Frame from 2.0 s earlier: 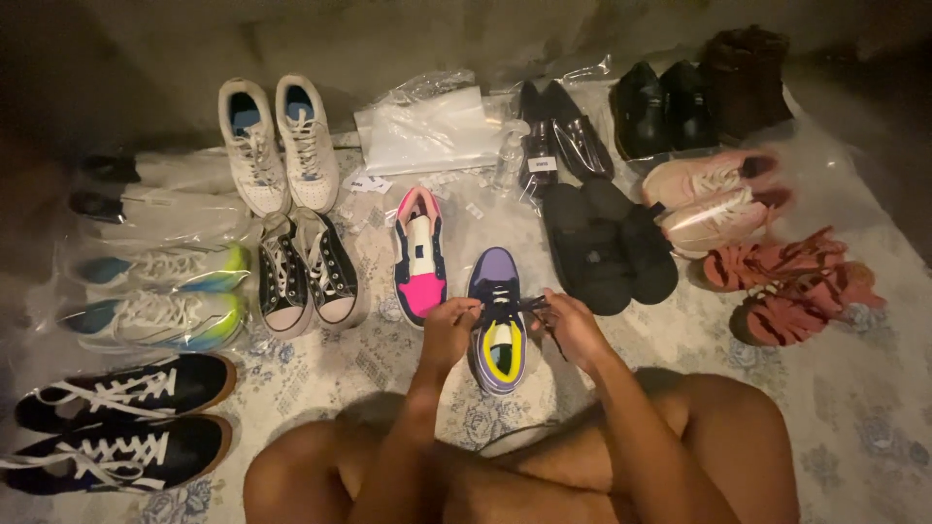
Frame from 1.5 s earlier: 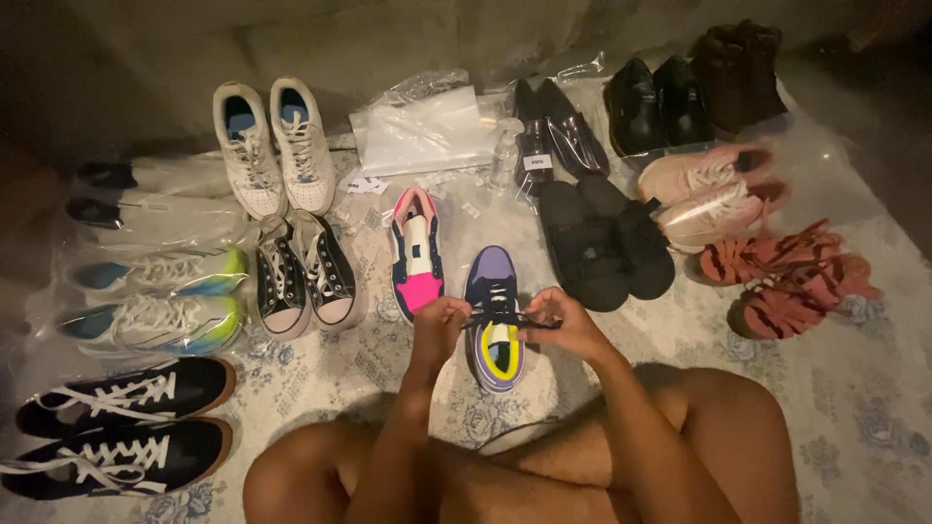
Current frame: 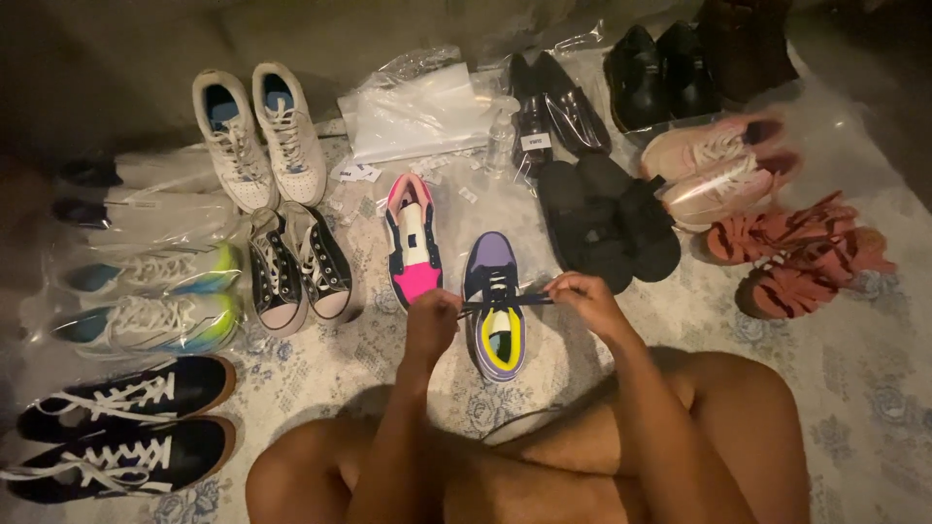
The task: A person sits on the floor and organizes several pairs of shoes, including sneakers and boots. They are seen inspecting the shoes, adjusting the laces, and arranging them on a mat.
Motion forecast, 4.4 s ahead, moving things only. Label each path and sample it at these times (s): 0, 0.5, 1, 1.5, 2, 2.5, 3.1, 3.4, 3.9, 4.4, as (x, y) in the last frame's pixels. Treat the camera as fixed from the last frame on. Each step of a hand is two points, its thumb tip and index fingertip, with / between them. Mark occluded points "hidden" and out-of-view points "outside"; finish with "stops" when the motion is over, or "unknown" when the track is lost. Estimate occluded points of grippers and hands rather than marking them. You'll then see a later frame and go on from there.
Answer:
left hand: (454, 310)/(463, 308) (450, 312)/(454, 314) (455, 307)/(457, 309) (453, 312)/(459, 311) (476, 316)/(465, 330) (457, 307)/(462, 306) (464, 301)/(458, 287) (480, 305)/(488, 300) (491, 308)/(499, 299) (490, 309)/(495, 310)

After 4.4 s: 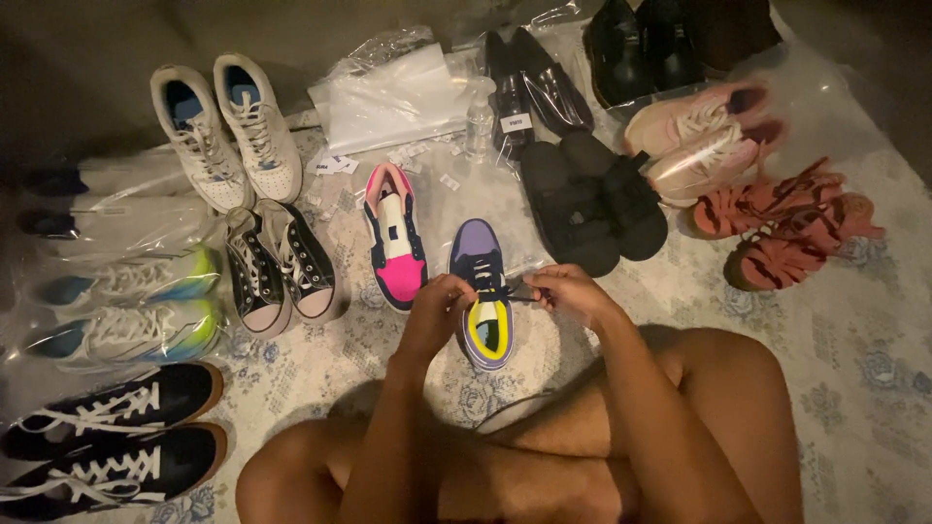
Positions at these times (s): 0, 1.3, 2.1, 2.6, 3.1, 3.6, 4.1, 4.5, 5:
left hand: (472, 298)/(476, 298) (443, 271)/(438, 266) (447, 299)/(451, 308) (442, 306)/(442, 310) (439, 306)/(438, 310) (444, 309)/(441, 313) (482, 319)/(465, 279) (481, 323)/(472, 285) (477, 315)/(451, 278)
right hand: (526, 278)/(531, 284) (522, 302)/(520, 289) (525, 294)/(527, 300) (533, 288)/(535, 299) (538, 284)/(537, 291) (536, 289)/(535, 297) (499, 321)/(502, 272) stops

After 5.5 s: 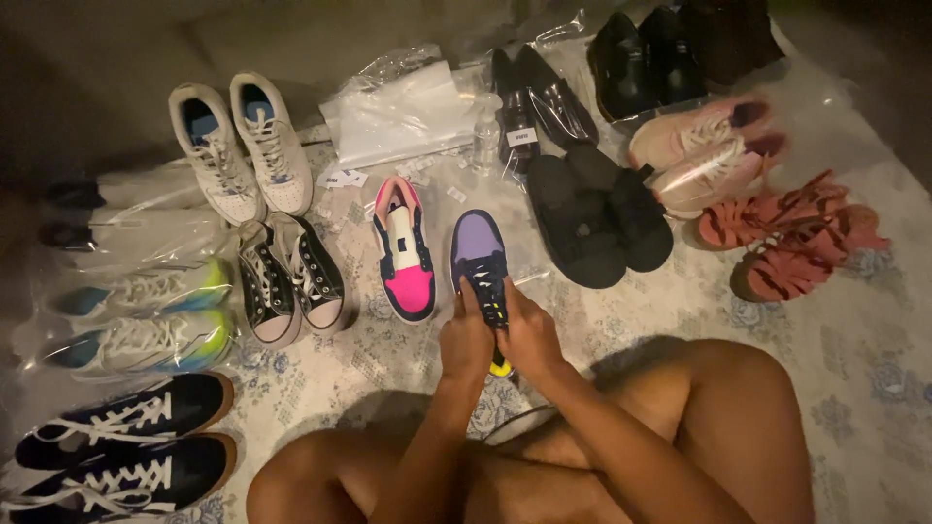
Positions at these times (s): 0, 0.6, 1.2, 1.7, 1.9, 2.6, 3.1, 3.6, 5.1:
purple sneaker with yellow lining and dark laces: (484, 288) (496, 297) (507, 311) (500, 318) (493, 309) (501, 278) (439, 272) (438, 279) (503, 287)
left hand: (480, 323)/(461, 279) (471, 315)/(477, 281) (498, 323)/(493, 288) (508, 341)/(502, 312) (494, 322)/(488, 302) (501, 295)/(444, 250) (443, 282)/(401, 258) (391, 310)/(398, 263) (500, 338)/(475, 271)
right hand: (502, 327)/(508, 279) (532, 273)/(528, 256) (506, 298)/(517, 289) (497, 311)/(506, 292) (496, 330)/(502, 285) (495, 321)/(530, 261) (461, 381)/(455, 295) (476, 336)/(524, 270) (511, 285)/(512, 228)

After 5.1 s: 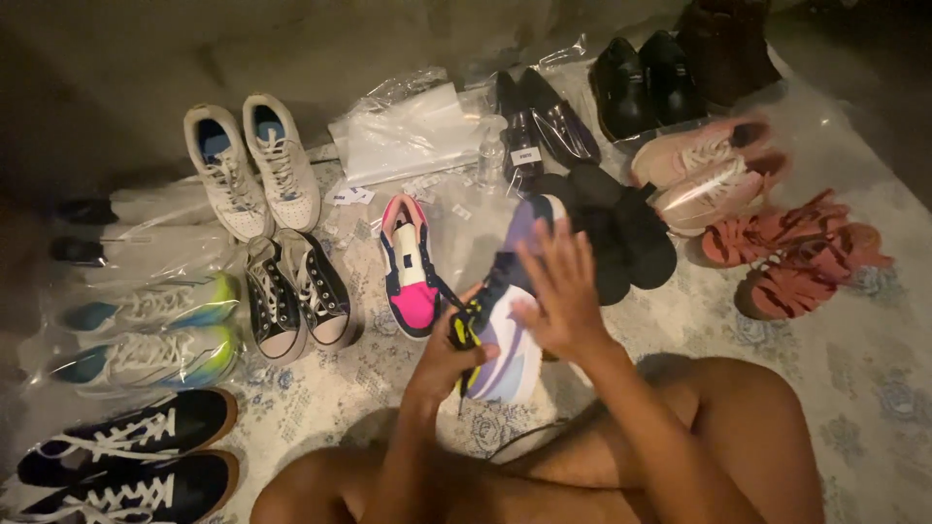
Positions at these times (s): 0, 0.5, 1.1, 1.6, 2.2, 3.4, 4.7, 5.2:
purple sneaker with yellow lining and dark laces: (505, 303) (490, 275) (502, 289) (492, 315) (501, 315) stops
left hand: (503, 354)/(478, 287) (477, 339)/(458, 274) (496, 312)/(494, 297) (507, 335)/(480, 290) (494, 357)/(494, 301) (489, 335)/(510, 311) (497, 327)/(484, 329) (504, 345)/(496, 336)
right hand: (514, 301)/(514, 245) (477, 334)/(507, 259) (519, 334)/(529, 270) (506, 339)/(523, 290) (506, 362)/(528, 289) (500, 350)/(516, 339) (532, 310)/(521, 306) (519, 333)/(497, 322)

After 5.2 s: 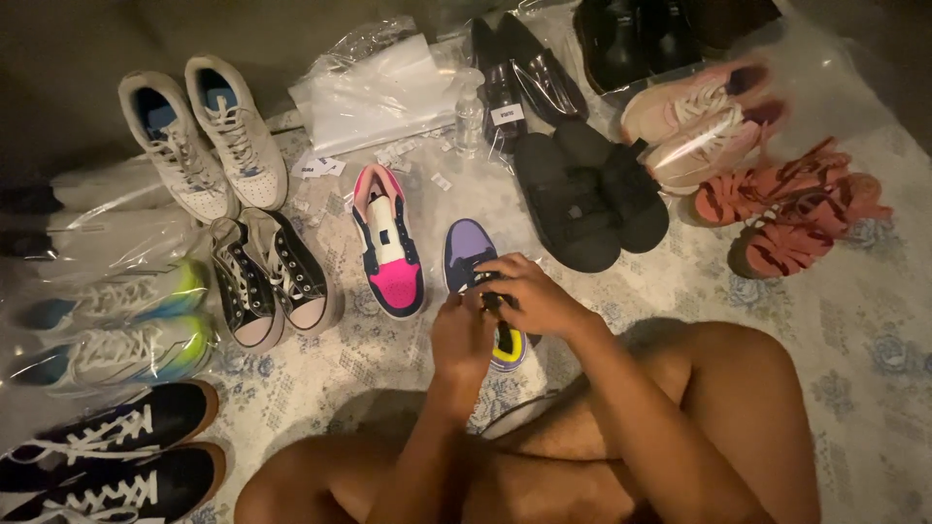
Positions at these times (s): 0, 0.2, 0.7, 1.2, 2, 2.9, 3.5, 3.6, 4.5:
left hand: (487, 315)/(478, 307) (475, 312)/(476, 308) (456, 298)/(456, 287) (457, 311)/(450, 300) (441, 289)/(440, 279) (437, 292)/(440, 284) (420, 277)/(425, 274) (421, 274)/(425, 269) (443, 303)/(446, 297)
right hand: (501, 303)/(478, 292) (505, 289)/(480, 280) (513, 290)/(482, 287) (505, 284)/(477, 265) (518, 279)/(515, 284) (522, 276)/(514, 271) (526, 268)/(517, 256) (526, 266)/(518, 255) (531, 289)/(519, 284)

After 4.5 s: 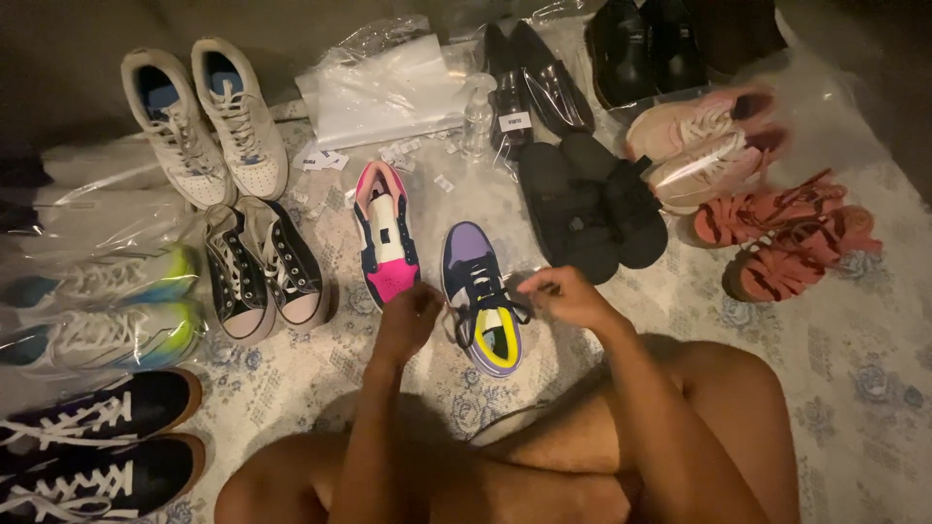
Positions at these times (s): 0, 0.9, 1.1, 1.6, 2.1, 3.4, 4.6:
purple sneaker with yellow lining and dark laces: (481, 298) (479, 296) (478, 295) (479, 296) (476, 292) (474, 260) (475, 287)
left hand: (442, 307)/(445, 301) (461, 302)/(470, 307) (453, 305)/(468, 296) (437, 313)/(454, 301) (442, 294)/(441, 274) (489, 308)/(469, 275) (423, 269)/(354, 246)
right hand: (532, 298)/(521, 293) (501, 311)/(499, 297) (503, 307)/(501, 286) (525, 317)/(518, 273) (473, 348)/(531, 275) (487, 299)/(520, 258) (455, 317)/(498, 261)

